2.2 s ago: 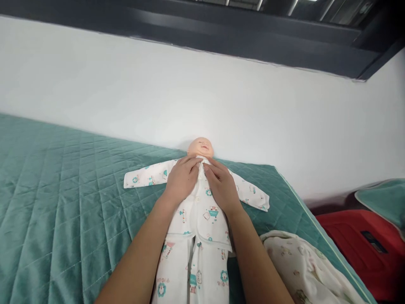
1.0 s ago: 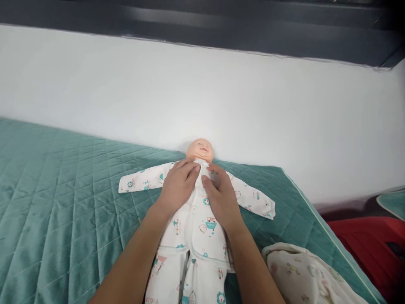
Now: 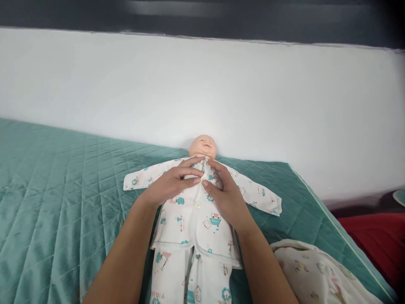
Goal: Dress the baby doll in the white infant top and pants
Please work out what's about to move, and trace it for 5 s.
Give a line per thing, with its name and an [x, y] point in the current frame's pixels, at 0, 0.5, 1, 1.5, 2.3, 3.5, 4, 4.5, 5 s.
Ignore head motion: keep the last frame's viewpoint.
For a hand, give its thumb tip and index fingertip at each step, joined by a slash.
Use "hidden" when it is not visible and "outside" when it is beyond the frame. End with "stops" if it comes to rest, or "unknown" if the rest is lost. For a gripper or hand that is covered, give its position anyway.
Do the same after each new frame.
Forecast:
white printed infant top: [198, 211] [198, 211] [198, 212] [197, 215] [194, 217] [193, 218] [193, 218] [193, 218] [192, 224]
left hand: [202, 178]/[207, 180] [205, 177]/[202, 182] [207, 175]/[195, 184] [204, 193]/[193, 207] [194, 211]/[201, 208] [193, 208]/[200, 206] [192, 210]/[200, 207] [191, 207]/[198, 206] [196, 208]/[197, 206]
right hand: [205, 179]/[208, 162] [206, 182]/[208, 161] [203, 190]/[204, 163] [201, 191]/[203, 167] [200, 208]/[209, 180] [199, 204]/[206, 182] [200, 207]/[206, 187] [199, 206]/[202, 190] [197, 208]/[195, 189]

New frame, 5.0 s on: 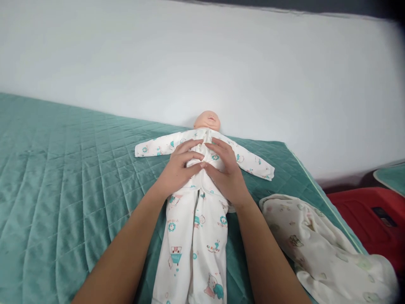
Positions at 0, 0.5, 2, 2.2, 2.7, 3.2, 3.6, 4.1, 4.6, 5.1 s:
white printed infant top: [202, 175] [201, 176] [171, 158] [180, 141] [180, 142] [167, 158] [169, 173] [171, 172] stops
left hand: [205, 162]/[206, 162] [205, 159]/[197, 165] [164, 142]/[162, 138] [179, 143]/[178, 137] [174, 138]/[175, 134] [160, 134]/[163, 128] [175, 142]/[182, 134] [172, 140]/[178, 135] stops
right hand: [206, 163]/[205, 147] [206, 163]/[201, 155] [240, 155]/[243, 148] [233, 156]/[231, 146] [238, 162]/[233, 146] [237, 158]/[236, 148] [233, 149]/[232, 144] [233, 145]/[231, 139] [232, 148]/[228, 138] [245, 150]/[236, 150]

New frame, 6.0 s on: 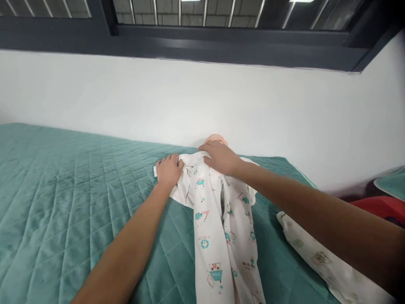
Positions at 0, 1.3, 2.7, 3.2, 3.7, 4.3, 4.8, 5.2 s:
white printed infant top: [184, 186] [184, 185] [186, 188] [185, 187] [187, 188] [194, 189] [256, 194] [252, 189]
baby doll: [216, 141] [216, 145] [223, 149] [221, 149] [224, 153] [224, 153] [220, 154] [214, 150]
left hand: [180, 160]/[178, 157] [180, 159]/[182, 157] [176, 164]/[179, 159] [175, 166]/[177, 160] [175, 167]/[175, 159] [182, 170]/[183, 159] [254, 175]/[251, 172] [243, 169]/[242, 164]
right hand: [206, 157]/[199, 151] [187, 165]/[185, 160] [190, 167]/[190, 161] [225, 157]/[217, 155] [257, 176]/[249, 164] [251, 173]/[250, 165] [260, 173]/[253, 163] [268, 174]/[260, 162]

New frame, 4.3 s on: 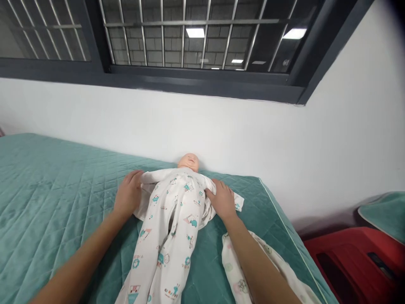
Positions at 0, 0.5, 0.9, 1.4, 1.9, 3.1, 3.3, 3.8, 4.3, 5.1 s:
white printed infant top: [145, 199] [208, 209] [205, 205] [207, 208] [206, 210] [206, 206] [203, 206] [137, 200] stops
white printed infant pants: [168, 236] [168, 236] [168, 236] [168, 236] [168, 236] [168, 236] [168, 236] [168, 236] [178, 228] [178, 238]
baby doll: [187, 168] [186, 169] [180, 165] [180, 167] [176, 167] [178, 165] [179, 172] stops
left hand: [140, 181]/[145, 172] [208, 190]/[209, 188] [201, 184]/[204, 180] [209, 186]/[209, 185] [207, 189]/[209, 185] [174, 171]/[173, 167] [150, 179]/[152, 182] [161, 176]/[166, 181] [186, 171]/[183, 168] [188, 178]/[182, 178]
right hand: [209, 189]/[211, 181] [217, 189]/[212, 180] [224, 191]/[220, 179] [223, 191]/[219, 182] [226, 192]/[222, 186] [229, 190]/[229, 182] [219, 189]/[217, 184] [201, 190]/[201, 188] [213, 180]/[217, 194] [222, 177]/[226, 197]

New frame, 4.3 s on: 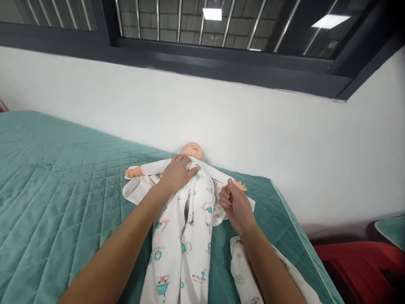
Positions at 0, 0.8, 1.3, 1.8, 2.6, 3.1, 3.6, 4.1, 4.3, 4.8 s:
white printed infant pants: [185, 228] [185, 237] [185, 251] [184, 259] [182, 250] [179, 243] [172, 249] [168, 253] [169, 251] [171, 250]
left hand: [197, 167]/[193, 163] [199, 174]/[192, 173] [202, 179]/[193, 184] [196, 180]/[188, 193] [189, 192]/[190, 180] [188, 190]/[193, 182] [186, 185]/[192, 185] [184, 183]/[189, 177] stops
right hand: [228, 179]/[231, 196] [239, 177]/[242, 200] [236, 177]/[235, 197] [189, 215]/[193, 180] [187, 210]/[190, 184] [185, 209]/[191, 183] [186, 208]/[189, 184] [197, 196]/[199, 187] [199, 197]/[202, 192] [201, 201]/[205, 196]

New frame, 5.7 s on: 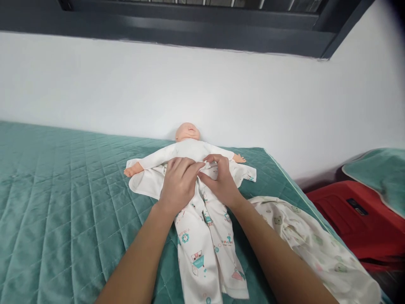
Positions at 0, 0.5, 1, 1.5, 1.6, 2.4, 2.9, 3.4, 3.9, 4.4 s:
white printed infant pants: [206, 228] [205, 236] [206, 238] [206, 249] [206, 250] [196, 237] [200, 254] [198, 273] [196, 291] outside
left hand: [196, 171]/[205, 166] [195, 169]/[185, 172] [180, 205]/[173, 196] [175, 204]/[173, 199] [174, 204]/[173, 200] [173, 191]/[175, 186] [173, 257]/[175, 265] [169, 248]/[172, 235] outside/[176, 272] outside
right hand: [202, 172]/[208, 163] [201, 177]/[212, 182] [203, 182]/[217, 185] [215, 212]/[235, 223] [216, 214]/[234, 224] [212, 244]/[206, 206] [218, 219]/[222, 221] outside/[220, 279] outside/[211, 284] outside

